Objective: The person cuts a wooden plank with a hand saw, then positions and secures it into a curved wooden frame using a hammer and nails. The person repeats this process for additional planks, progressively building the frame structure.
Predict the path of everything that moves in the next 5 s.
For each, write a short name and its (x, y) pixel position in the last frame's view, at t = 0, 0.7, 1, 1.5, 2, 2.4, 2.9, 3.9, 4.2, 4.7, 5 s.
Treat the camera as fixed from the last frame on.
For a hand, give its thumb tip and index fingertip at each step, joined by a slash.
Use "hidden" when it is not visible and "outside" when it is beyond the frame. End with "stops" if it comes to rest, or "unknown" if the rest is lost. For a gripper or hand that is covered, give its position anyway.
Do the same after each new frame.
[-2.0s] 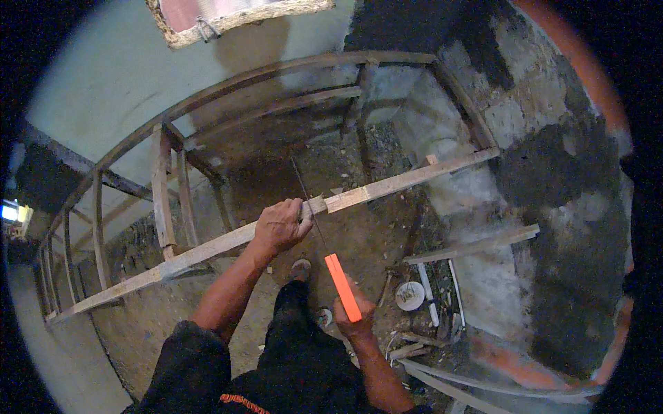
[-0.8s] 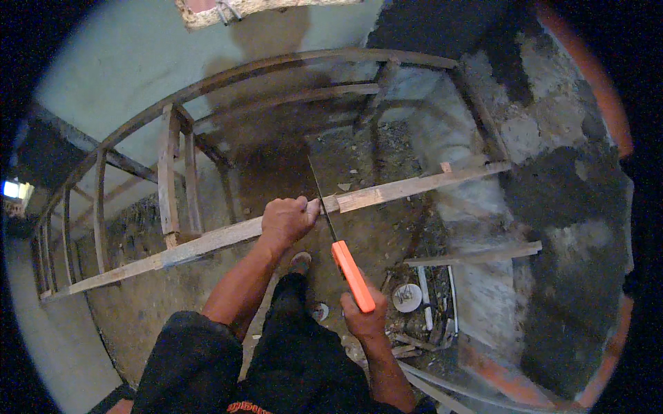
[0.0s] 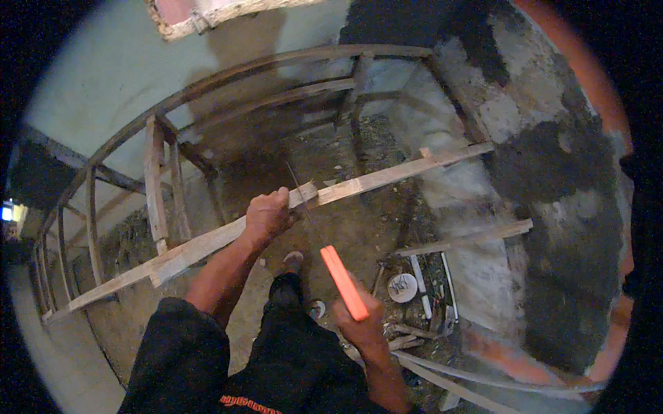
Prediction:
hand saw with orange handle: (321, 236) (316, 217) (320, 226) (319, 223) (318, 235) (305, 199) (310, 209) (334, 259) (313, 212) (306, 201) (349, 285)
right hand: (340, 302)/(347, 273) (338, 278)/(341, 249) (346, 292)/(347, 266) (339, 288)/(342, 262) (332, 297)/(342, 267) (320, 256)/(324, 237) (328, 273)/(330, 251) (344, 294)/(341, 282) (330, 274)/(331, 253) (323, 256)/(326, 229) (360, 325)/(362, 300)

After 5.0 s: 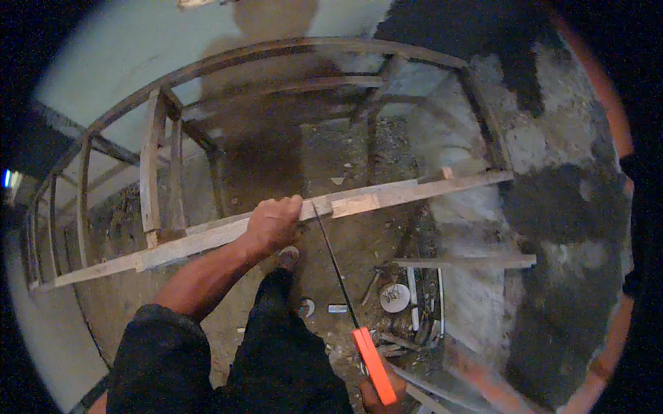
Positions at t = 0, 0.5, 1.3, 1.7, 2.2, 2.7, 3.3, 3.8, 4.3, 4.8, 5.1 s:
hand saw with orange handle: (351, 310) (350, 312) (316, 214) (316, 205) (320, 221) (323, 245) (318, 213) (317, 215) (324, 243) (336, 284) (314, 212)
right hand: (357, 353)/(363, 327) (350, 346)/(359, 325) (327, 290)/(335, 269) (328, 277)/(336, 253) (330, 288)/(340, 259) (331, 308)/(342, 283) (326, 288)/(340, 258) (322, 285)/(337, 258) (330, 301)/(345, 271) (342, 329)/(352, 304) (321, 271)/(333, 246)

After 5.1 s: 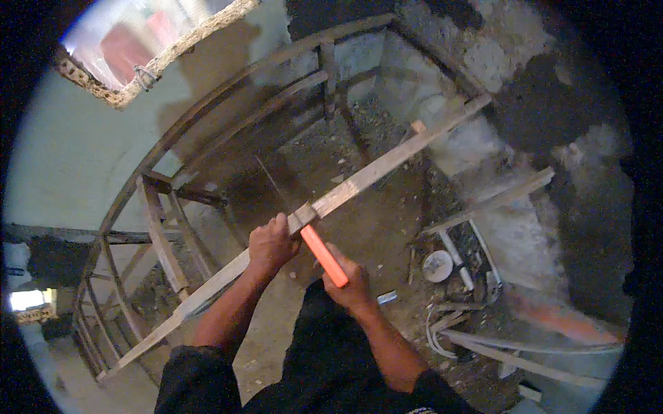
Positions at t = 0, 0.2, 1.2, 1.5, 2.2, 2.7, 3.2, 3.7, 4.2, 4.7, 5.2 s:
hand saw with orange handle: (301, 221) (297, 223) (312, 243) (328, 250) (329, 306) (281, 222) (331, 272) (293, 223) (301, 224) (279, 242) (274, 225)
right hand: (329, 271)/(331, 245) (325, 268)/(328, 244) (345, 302)/(349, 272) (355, 302)/(355, 274) (368, 350)/(374, 321) (317, 268)/(320, 238) (361, 307)/(356, 275) (324, 278)/(327, 249) (332, 272)/(330, 242) (335, 303)/(338, 274) (315, 277)/(320, 242)

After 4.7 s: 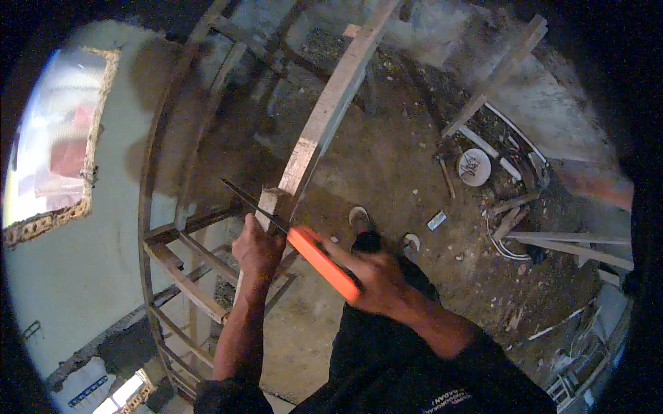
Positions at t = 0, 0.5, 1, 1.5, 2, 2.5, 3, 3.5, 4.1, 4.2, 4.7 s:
hand saw with orange handle: (285, 230) (272, 214) (345, 292) (282, 254) (210, 206) (212, 303) (206, 313) stops
short wooden plank: (247, 270) (248, 268) (249, 268) (255, 276) (285, 333) (352, 356) (363, 337) (337, 347) (334, 299) (341, 285) (354, 248)
left hand: (282, 228)/(259, 226) (282, 226)/(260, 228) (282, 223)/(259, 223) (292, 233)/(275, 221) (292, 290)/(285, 279) (325, 315)/(322, 315) (353, 315)/(350, 315) (339, 322)/(343, 322) (337, 289)/(328, 287) (343, 280)/(332, 277) (369, 240)/(349, 226)
right hand: (355, 278)/(342, 247) (323, 257)/(309, 219) (419, 317)/(417, 295) (480, 229)/(493, 220) (300, 273)/(293, 232) (267, 311)/(246, 298) (270, 328)/(255, 318) (407, 254)/(415, 248) (445, 215)/(450, 213) (442, 204)/(448, 201) (448, 184)/(449, 189)

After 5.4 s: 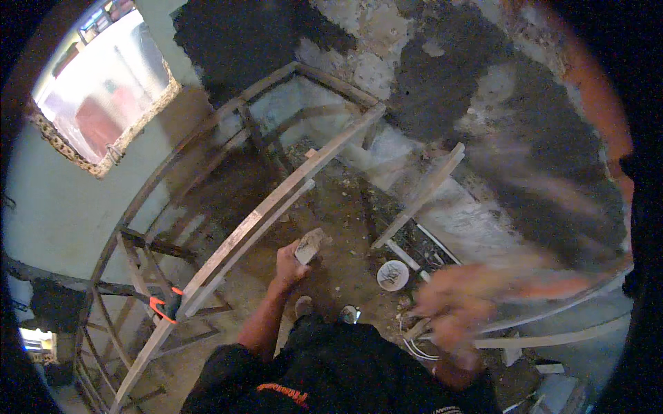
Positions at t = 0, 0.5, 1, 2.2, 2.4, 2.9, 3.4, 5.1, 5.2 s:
short wooden plank: (294, 271) (299, 285) (300, 277) (274, 296) (279, 292) (266, 290) (278, 290) (308, 298) (307, 298)
hammer with wooden handle: (497, 279) (416, 245) (369, 264) (437, 262) (424, 257) (391, 307) (460, 351) (431, 242) (433, 243)
left hand: (316, 259)/(313, 244) (323, 275)/(316, 261) (329, 259)/(325, 245) (299, 263)/(300, 262) (304, 259)/(306, 259) (289, 251)/(292, 249) (301, 256)/(308, 262) (364, 286)/(353, 260) (364, 288)/(354, 261)
right hand: (419, 288)/(414, 282) (399, 272)/(402, 272) (361, 288)/(372, 285) (403, 282)/(403, 293) (395, 292)/(392, 295) (371, 302)/(379, 305) (379, 321)/(378, 296) (391, 275)/(407, 274) (395, 272)/(411, 272)

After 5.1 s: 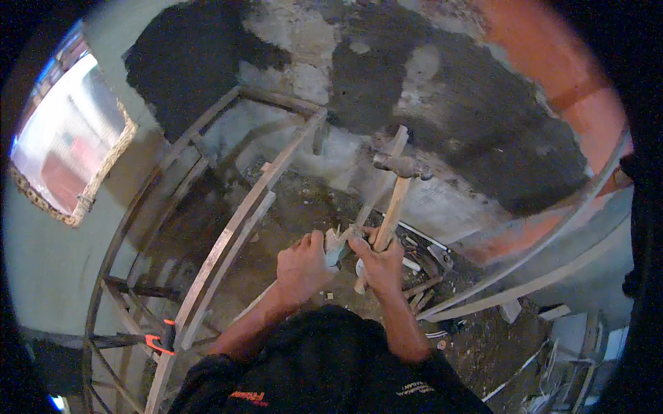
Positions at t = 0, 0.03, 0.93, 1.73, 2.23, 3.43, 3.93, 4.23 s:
short wooden plank: (284, 287) (283, 287) (285, 270) (289, 280) (312, 267) (248, 163) (239, 157) (241, 160)
hammer with wooden handle: (391, 217) (393, 218) (382, 265) (376, 246) (375, 246) (325, 164) (299, 156) (303, 157)
left hand: (332, 264)/(315, 243) (333, 266)/(317, 244) (314, 244)/(295, 222) (318, 251)/(300, 228) (336, 239)/(313, 210) (219, 146)/(221, 148) (214, 143)/(216, 147) (218, 148)/(225, 153)
right hand: (351, 243)/(366, 240) (354, 240)/(369, 238) (375, 271)/(377, 275) (372, 260)/(378, 261) (389, 270)/(382, 276) (311, 190)/(321, 188) (288, 173)/(298, 173) (291, 176)/(304, 173)

